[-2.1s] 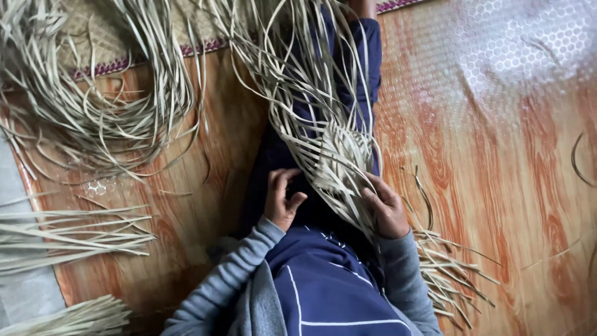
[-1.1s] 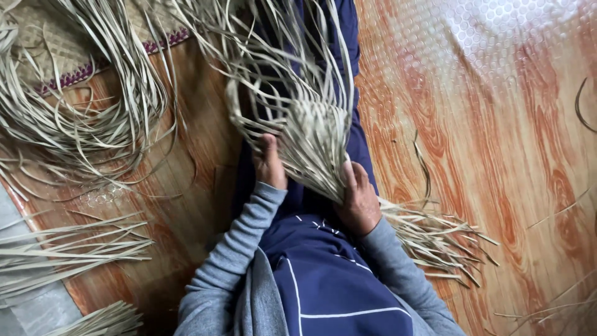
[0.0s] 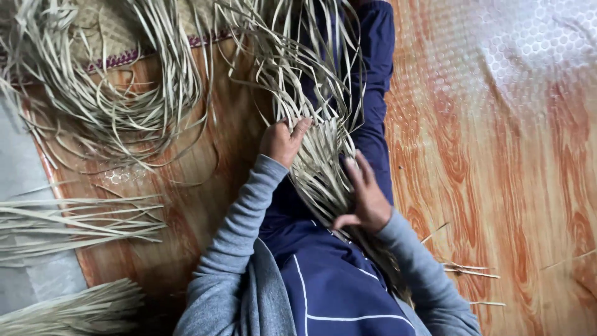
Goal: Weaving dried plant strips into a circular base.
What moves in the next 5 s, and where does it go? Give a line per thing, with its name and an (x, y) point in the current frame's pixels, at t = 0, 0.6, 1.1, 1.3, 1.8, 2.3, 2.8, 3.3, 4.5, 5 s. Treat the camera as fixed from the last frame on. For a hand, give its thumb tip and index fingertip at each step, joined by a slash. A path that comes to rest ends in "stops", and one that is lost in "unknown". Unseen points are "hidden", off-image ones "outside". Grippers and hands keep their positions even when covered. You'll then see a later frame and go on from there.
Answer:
single dried plant strip: (215, 149) (215, 149) (215, 149) (215, 149) (215, 149) (207, 137) (64, 149) outside (462, 186) (418, 182)
left hand: (308, 123)/(299, 131) (304, 131)/(295, 144) (315, 144)/(296, 155) (317, 143)/(299, 155) (254, 150)/(256, 148) (226, 149)/(223, 151) (251, 158)/(275, 178) (357, 243)/(351, 253) unknown
right hand: (333, 232)/(345, 159) (333, 206)/(340, 175) (362, 199)/(377, 161) (324, 224)/(345, 167) (364, 208)/(379, 173) (365, 215)/(363, 197) (316, 239)/(301, 216) (375, 252)/(345, 220) (479, 185)/(480, 178) (482, 193)/(483, 186)

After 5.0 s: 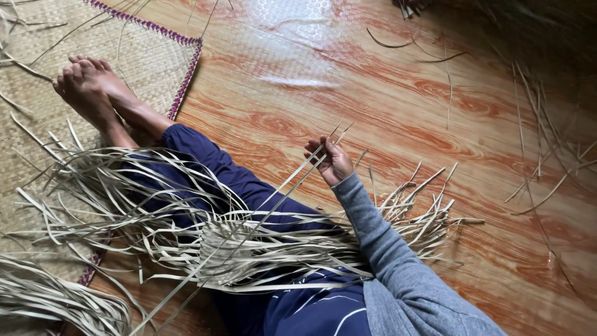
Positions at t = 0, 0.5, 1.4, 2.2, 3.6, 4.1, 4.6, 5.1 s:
single dried plant strip: (244, 233) (253, 227) (218, 229) (123, 323) outside outside outside outside
right hand: (330, 138)/(323, 137) (336, 134)/(329, 132) (349, 126)/(370, 105) (233, 244)/(226, 241) (219, 257)/(208, 254) (214, 253)/(217, 249) (214, 194)/(210, 197) (203, 247)/(200, 247)

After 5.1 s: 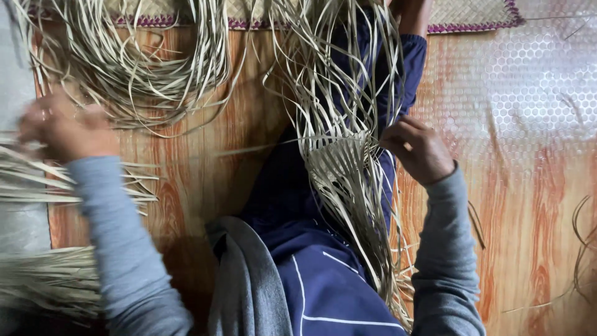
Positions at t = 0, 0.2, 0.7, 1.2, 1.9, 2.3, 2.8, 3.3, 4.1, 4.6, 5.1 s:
partly woven base with long loose strips: (338, 159) (338, 159) (339, 160) (341, 159) (343, 161) (347, 155) (337, 164) (334, 164) (338, 168) (342, 168) (342, 172)
single dried plant strip: (303, 141) (308, 145) (334, 133) (336, 133) (338, 136) (348, 137) (345, 139) (343, 143) (367, 152) (360, 148) (340, 152)
left hand: (58, 101)/(53, 107) (258, 114)/(256, 105) (323, 137)/(318, 130) (327, 146)/(320, 138) (328, 144)/(327, 119) (328, 144)/(323, 127) (324, 148)/(318, 131) (324, 149)/(318, 130) (326, 157)/(324, 137) (329, 152)/(323, 135) (330, 147)/(324, 132)
right hand: (383, 142)/(385, 139) (354, 141)/(355, 135) (345, 141)/(350, 131) (343, 140)/(351, 132) (350, 138)/(355, 130) (387, 123)/(393, 116) (410, 106)/(417, 106) (366, 130)/(369, 129) (576, 143)/(563, 158) unknown

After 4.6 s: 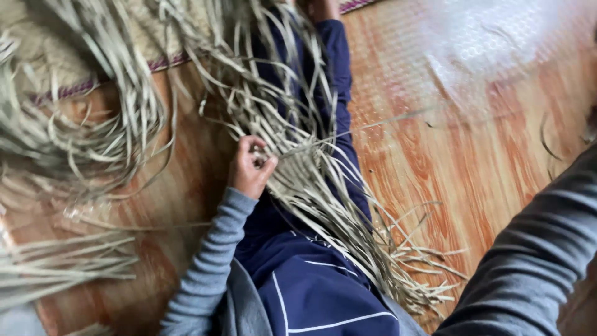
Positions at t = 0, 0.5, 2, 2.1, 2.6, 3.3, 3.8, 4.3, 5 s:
partly woven base with long loose strips: (298, 170) (293, 176) (285, 174) (286, 175) (292, 169) stops
single dried plant strip: (303, 147) (281, 159) (288, 154) (288, 154) (287, 151) (289, 151) (289, 148) (284, 151) (293, 147)

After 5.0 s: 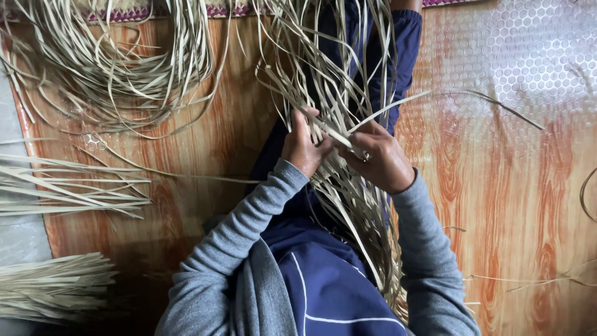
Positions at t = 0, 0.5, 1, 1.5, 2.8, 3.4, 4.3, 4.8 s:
partly woven base with long loose strips: (338, 157) (339, 158) (338, 159) (348, 155) stops
left hand: (330, 136)/(319, 113) (333, 141)/(329, 144) (332, 140)/(329, 143) (339, 144)/(331, 147) (338, 143)/(328, 149) (345, 148)/(336, 151) (345, 145)/(330, 148) (342, 142)/(332, 143)
right hand: (342, 150)/(350, 148) (344, 169)/(351, 167) (342, 161)/(357, 166) (340, 126)/(347, 115) (350, 167)/(366, 170) (351, 143)/(371, 152) (339, 126)/(353, 126) (352, 156)/(367, 155)

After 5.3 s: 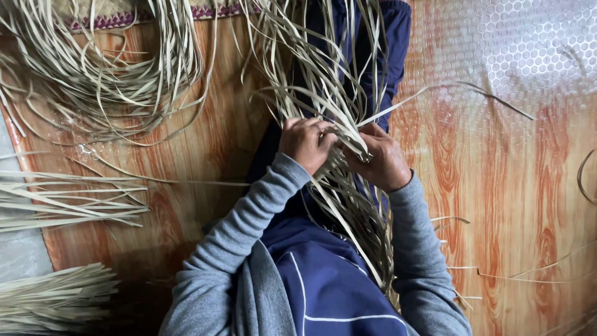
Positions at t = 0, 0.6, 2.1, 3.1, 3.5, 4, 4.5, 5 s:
left hand: (335, 132)/(333, 131) (335, 132)/(330, 134) (339, 140)/(326, 141) (340, 135)/(336, 132) (336, 132)/(332, 131) (343, 131)/(332, 134) (339, 133)/(327, 136) (340, 142)/(328, 140)
right hand: (342, 151)/(356, 154) (349, 148)/(357, 143) (339, 119)/(350, 119) (350, 170)/(352, 156) (385, 190)/(391, 149) (344, 151)/(356, 144) (353, 153)/(357, 148) (331, 121)/(337, 122)

